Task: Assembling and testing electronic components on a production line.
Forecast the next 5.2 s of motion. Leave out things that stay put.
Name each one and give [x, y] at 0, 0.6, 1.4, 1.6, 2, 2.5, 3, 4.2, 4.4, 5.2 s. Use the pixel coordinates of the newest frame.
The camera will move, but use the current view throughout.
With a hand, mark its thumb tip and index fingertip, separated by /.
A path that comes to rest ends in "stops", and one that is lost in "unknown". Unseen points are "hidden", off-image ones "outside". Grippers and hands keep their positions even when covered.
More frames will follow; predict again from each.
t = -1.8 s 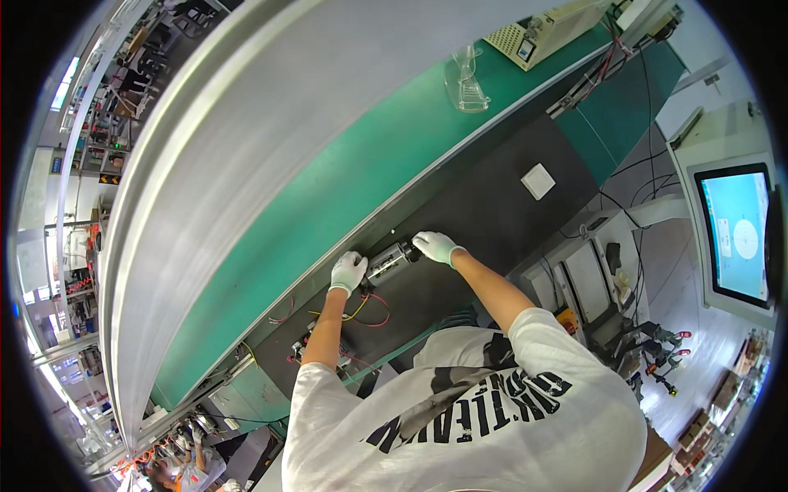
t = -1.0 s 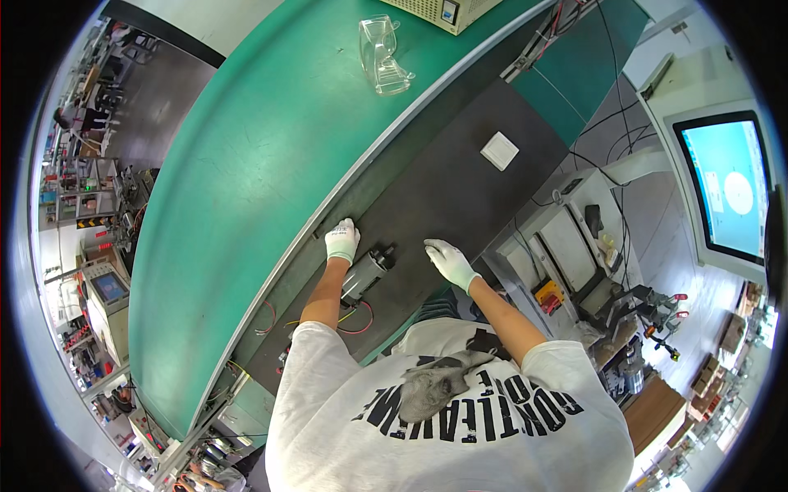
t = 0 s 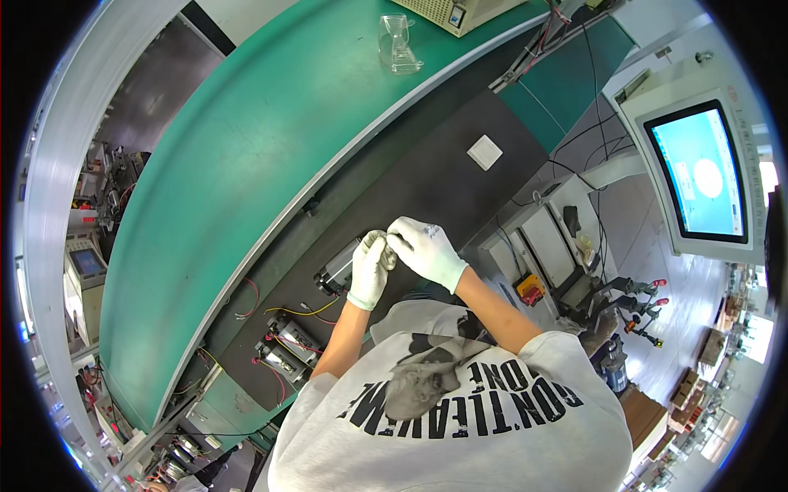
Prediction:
gray cylindrical motor with red and yellow wires: [342, 267] [342, 267] [340, 269] [339, 270] [340, 269] [339, 271] [350, 262] [595, 311] [599, 308] [611, 313]
left hand: [380, 237]/[386, 237] [357, 243]/[363, 236] [371, 258]/[359, 237] [369, 257]/[363, 236] [370, 257]/[368, 240] [367, 259]/[367, 240] [331, 293]/[320, 264] [574, 287]/[591, 274] [574, 281]/[593, 268] [440, 213]/[428, 197]
right hand: [392, 238]/[396, 235] [378, 234]/[382, 231] [373, 238]/[377, 236] [373, 238]/[377, 236] [373, 236]/[377, 236] [385, 229]/[386, 228] [366, 238]/[375, 237] [606, 326]/[597, 327] [613, 329]/[611, 325] [652, 257]/[635, 261]

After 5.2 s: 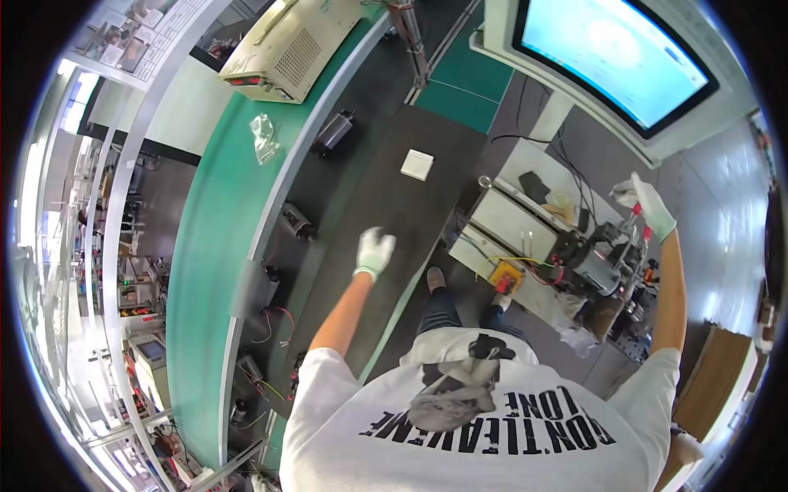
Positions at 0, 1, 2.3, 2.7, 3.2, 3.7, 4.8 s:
gray cylindrical motor with red and yellow wires: [295, 221] [341, 262] [354, 277] stops
left hand: [394, 233]/[383, 224] [358, 265]/[334, 278] [488, 279]/[487, 271] [497, 261]/[496, 259] [498, 264]/[496, 258] [493, 297]/[492, 295] [507, 283]/[495, 252]
right hand: [630, 181]/[615, 196] [539, 276]/[531, 280] [506, 282]/[507, 289] [509, 277]/[513, 280] [504, 275]/[506, 276] [506, 290]/[503, 295] [511, 275]/[516, 279]

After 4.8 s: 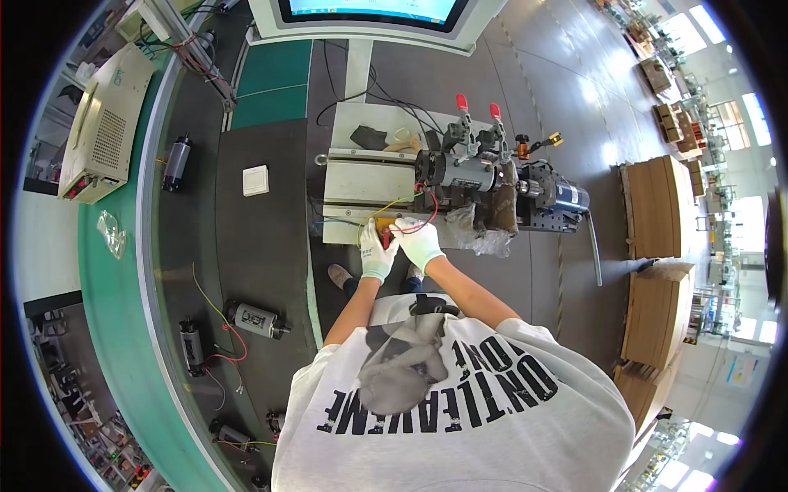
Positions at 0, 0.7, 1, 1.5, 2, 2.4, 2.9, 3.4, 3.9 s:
gray cylindrical motor with red and yellow wires: [257, 321] [257, 321] [257, 321] [257, 321] [257, 321] [265, 324] [266, 325] [276, 370] [269, 365]
left hand: [398, 238]/[370, 218] [275, 203]/[254, 183] [289, 226]/[275, 211] [314, 329]/[302, 320] [288, 325]/[273, 317] [263, 312]/[263, 299] [278, 334]/[260, 325] [279, 356]/[272, 356] [282, 359]/[265, 360]
right hand: [395, 228]/[403, 229] [464, 307]/[467, 308] [475, 294]/[478, 293] [471, 279]/[473, 282] [468, 282]/[469, 288] [475, 285]/[471, 297] [471, 298]/[474, 299] [412, 259]/[410, 261] [385, 287]/[383, 282]

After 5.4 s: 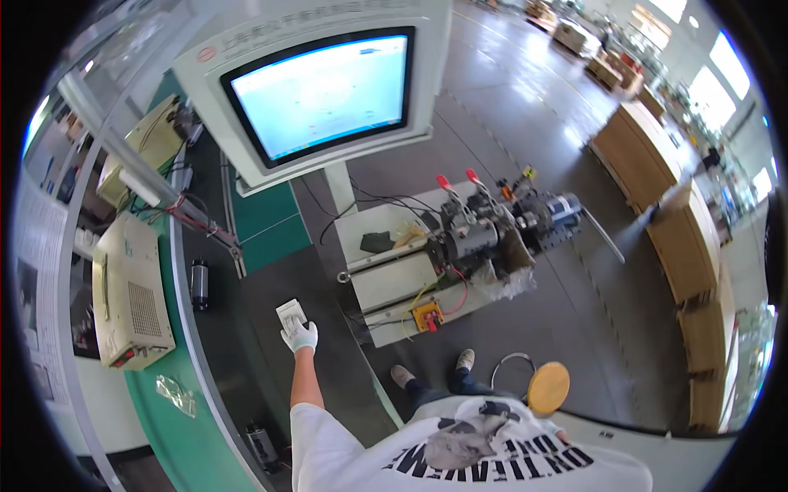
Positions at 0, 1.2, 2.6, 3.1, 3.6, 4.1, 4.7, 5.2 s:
gray cylindrical motor with red and yellow wires: [473, 237] [473, 237] [440, 249] [437, 248] [461, 241] stops
long metal lever handle: [605, 236] [605, 236] [589, 232] [584, 241] [606, 233] stops
left hand: [311, 324]/[293, 316] [401, 332]/[401, 327] [372, 254]/[372, 257] [368, 250]/[364, 252] [392, 251]/[387, 247] [357, 354]/[353, 346] [352, 353]/[355, 348] [460, 281]/[460, 269]
right hand: [531, 412]/[529, 416] [412, 334]/[422, 338] [600, 258]/[606, 256] [585, 272]/[587, 282] [584, 179]/[584, 167] [448, 176]/[455, 171] [495, 190]/[503, 194] [494, 243]/[493, 244]

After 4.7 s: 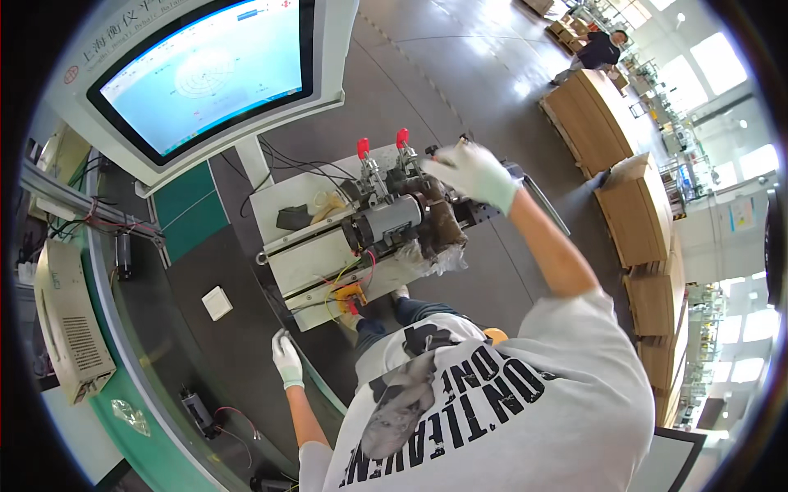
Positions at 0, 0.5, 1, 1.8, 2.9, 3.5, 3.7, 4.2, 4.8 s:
gray cylindrical motor with red and yellow wires: [392, 219] [389, 223] [387, 221] [202, 313] hidden hidden hidden hidden hidden
gray cylindrical motor with red and yellow wires: hidden hidden hidden hidden [319, 458] [320, 453] [319, 453] [326, 445] [329, 359]
left hand: [283, 333]/[286, 326] [385, 267]/[387, 254] [386, 234]/[381, 198] [219, 321]/[196, 319] [320, 437]/[303, 444] [318, 437]/[299, 439] [336, 462]/[321, 463] [352, 449]/[328, 452] [324, 386]/[301, 367]
right hand: [430, 170]/[441, 173] [429, 220]/[429, 220] [430, 213]/[436, 213] [457, 281]/[465, 287] [303, 435]/[307, 427] [296, 421]/[300, 412] [301, 432]/[303, 418] [307, 421]/[307, 412] [350, 322]/[355, 310]

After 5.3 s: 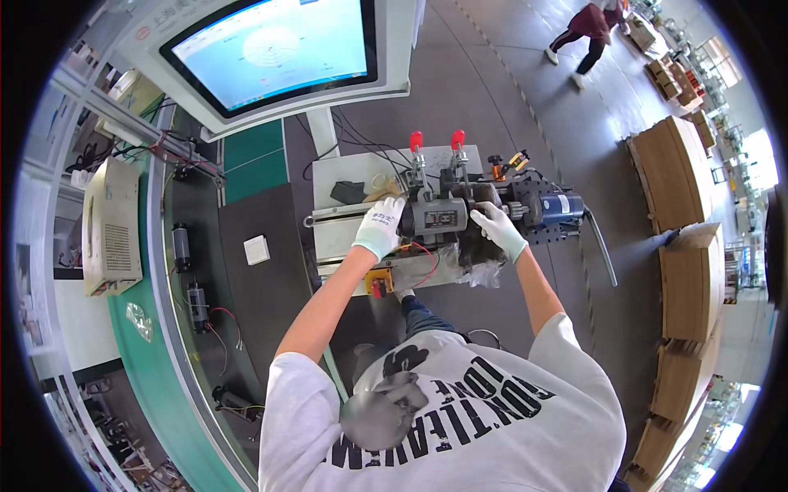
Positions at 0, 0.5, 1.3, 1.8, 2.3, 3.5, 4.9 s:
left hand: [391, 231]/[397, 201] [352, 277]/[339, 264] [339, 337]/[337, 329] [453, 250]/[439, 239] [389, 329]/[388, 326] [368, 281]/[365, 276] [391, 297]/[386, 295]
right hand: [472, 210]/[472, 210] [434, 125]/[427, 129] [347, 146]/[344, 143] [469, 293]/[457, 288] [389, 307]/[391, 312] [385, 267]/[399, 269] [381, 278]/[385, 284]

